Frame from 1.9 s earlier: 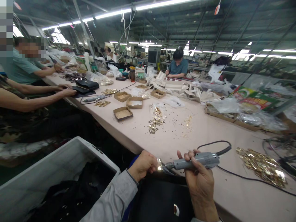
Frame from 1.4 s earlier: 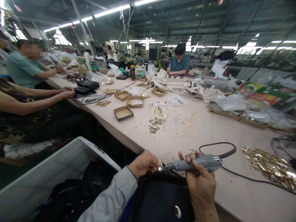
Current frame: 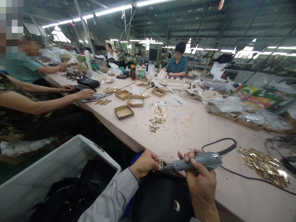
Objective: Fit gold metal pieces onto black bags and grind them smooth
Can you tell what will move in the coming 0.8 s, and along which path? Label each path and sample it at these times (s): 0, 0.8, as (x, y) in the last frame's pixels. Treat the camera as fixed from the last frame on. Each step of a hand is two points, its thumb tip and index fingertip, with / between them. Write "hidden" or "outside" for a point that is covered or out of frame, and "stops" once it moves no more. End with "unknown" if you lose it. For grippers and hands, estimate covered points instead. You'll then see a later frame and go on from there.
right hand: (194, 159)/(198, 152) (184, 158)/(191, 149)

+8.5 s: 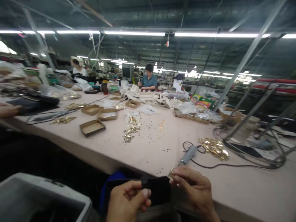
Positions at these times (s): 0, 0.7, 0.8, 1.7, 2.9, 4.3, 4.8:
black bag with pale zipper: (155, 196) outside outside outside outside (133, 199) (128, 193)
gold rectangular metal piece: (171, 176) (148, 191) (147, 192) (144, 204) (143, 211) (136, 172) (132, 167)
left hand: (152, 189)/(148, 188) (148, 197)/(152, 189) (146, 198)/(152, 189) (147, 195)/(150, 201) (145, 203)/(144, 204) (124, 170)/(123, 169) (120, 162)/(120, 166)
right hand: (176, 179)/(175, 174) (151, 187)/(149, 182) (149, 187)/(147, 184) (144, 196)/(146, 198) (146, 206)/(147, 208) (141, 168)/(141, 170) (136, 162)/(137, 166)

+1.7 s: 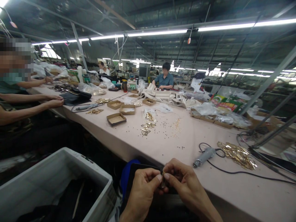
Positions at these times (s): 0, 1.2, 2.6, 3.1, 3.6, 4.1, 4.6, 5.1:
black bag with pale zipper: (164, 205) (162, 212) (152, 178) (146, 174) (142, 170) (148, 173) (146, 184) (147, 200)
gold rectangular metal piece: (163, 180) (162, 185) (156, 157) (151, 153) (152, 152) (149, 154) (142, 159) (143, 172)
left hand: (166, 174)/(168, 180) (164, 180)/(163, 182) (145, 154)/(144, 153) (140, 149)/(140, 152) (133, 142)/(133, 148) (138, 147)/(142, 151) (145, 162)/(148, 164) (143, 178)/(148, 177)
right hand: (164, 174)/(165, 177) (166, 180)/(166, 183) (160, 154)/(160, 157) (155, 149)/(155, 153) (156, 149)/(155, 153) (152, 149)/(153, 155) (143, 152)/(144, 157) (142, 165)/(143, 168)

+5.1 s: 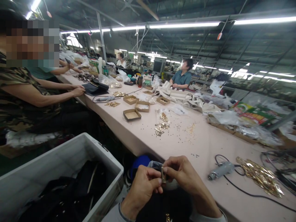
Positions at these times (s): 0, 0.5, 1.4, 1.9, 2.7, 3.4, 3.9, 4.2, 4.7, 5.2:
black bag with pale zipper: (167, 205) (162, 209) (170, 172) (170, 166) (171, 167) (167, 168) (167, 170) (167, 171) (168, 171) (168, 167)
gold rectangular metal piece: (164, 176) (160, 178) (168, 151) (168, 148) (171, 148) (168, 146) stops
left hand: (164, 182)/(168, 182) (163, 178)/(163, 187) (166, 155)/(167, 157) (171, 147)/(169, 152) (170, 147)/(170, 152) (169, 147)/(166, 151) (165, 147)/(166, 149) (167, 153)/(168, 153) stops
right hand: (163, 170)/(163, 173) (163, 175)/(160, 171) (171, 147)/(169, 155) (170, 145)/(170, 151) (171, 147)/(172, 151) (169, 147)/(171, 152) (169, 146)/(170, 152) (169, 146)/(170, 152) (169, 152)/(170, 153) (170, 149)/(171, 154)

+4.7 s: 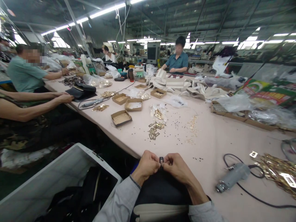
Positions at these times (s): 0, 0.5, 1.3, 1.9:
black bag with pale zipper: (162, 194) (162, 187) (162, 181) (162, 183)
left hand: (160, 166)/(160, 165) (161, 165)/(159, 166) (165, 162)/(158, 165) (161, 164)/(159, 165)
right hand: (162, 165)/(164, 166) (164, 160)/(166, 166) (158, 135)/(156, 132) (156, 135)/(159, 135)

